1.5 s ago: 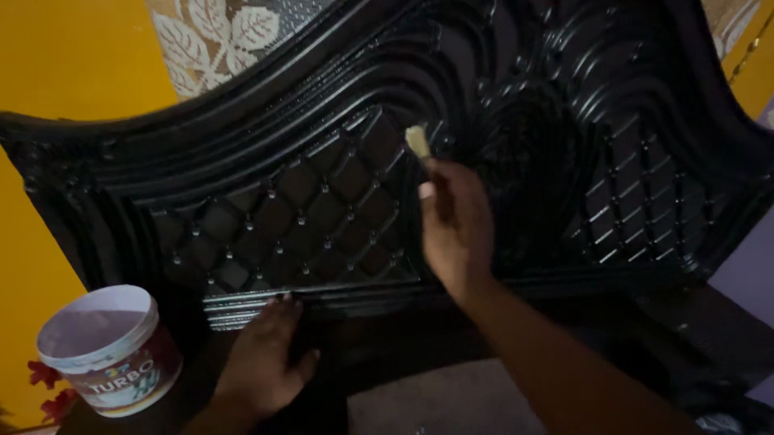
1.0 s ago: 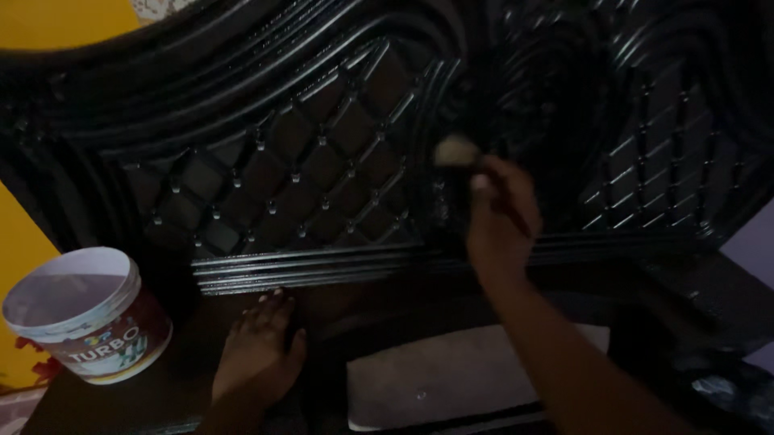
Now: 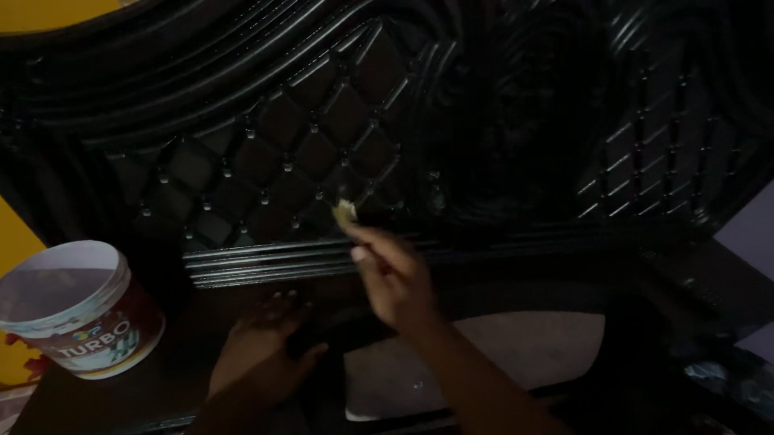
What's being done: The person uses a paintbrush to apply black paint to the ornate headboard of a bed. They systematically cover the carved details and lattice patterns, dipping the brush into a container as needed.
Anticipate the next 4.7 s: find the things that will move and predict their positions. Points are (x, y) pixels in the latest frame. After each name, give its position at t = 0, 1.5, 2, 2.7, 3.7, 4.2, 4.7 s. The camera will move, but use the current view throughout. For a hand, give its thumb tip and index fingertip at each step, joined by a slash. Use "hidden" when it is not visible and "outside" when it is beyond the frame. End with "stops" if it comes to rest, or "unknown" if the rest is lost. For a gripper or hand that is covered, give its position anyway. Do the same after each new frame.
paintbrush with dark red handle: (364, 240) (463, 169) (561, 162) (455, 138) (514, 125) (435, 184) (381, 200)
right hand: (360, 257)/(354, 235) (449, 180)/(456, 150) (546, 166)/(563, 143) (446, 160)/(437, 125) (495, 137)/(500, 110) (436, 190)/(427, 166) (378, 206)/(364, 184)

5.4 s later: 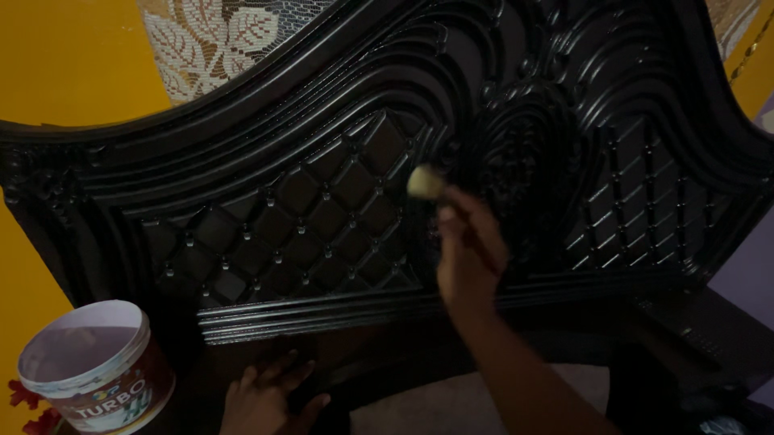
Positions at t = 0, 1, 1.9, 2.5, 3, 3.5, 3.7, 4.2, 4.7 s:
paintbrush with dark red handle: (457, 215) (385, 302) (130, 279) (86, 317) (76, 330) (122, 296) (285, 245) (369, 262) (370, 234)
right hand: (446, 218)/(449, 202) (376, 300)/(369, 287) (102, 296)/(117, 267) (103, 341)/(104, 324) (85, 338)/(105, 329) (108, 309)/(131, 295) (278, 250)/(282, 221) (381, 268)/(376, 259) (369, 249)/(367, 237)

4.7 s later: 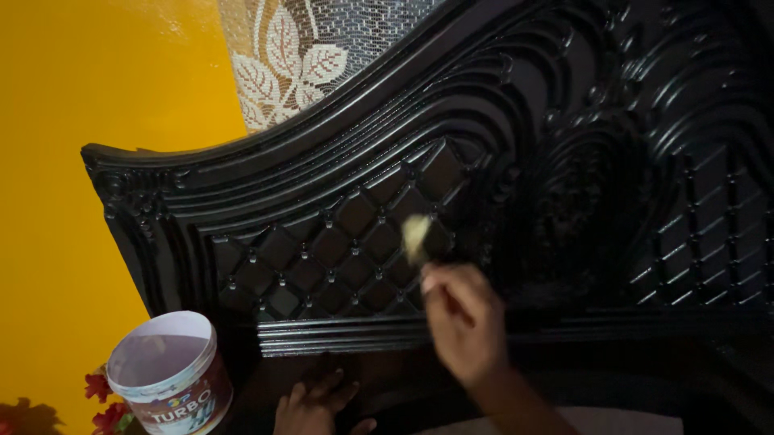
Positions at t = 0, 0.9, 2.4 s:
paintbrush with dark red handle: (431, 268) (491, 201) (487, 199)
right hand: (429, 283)/(428, 271) (490, 227)/(489, 209) (494, 236)/(488, 213)

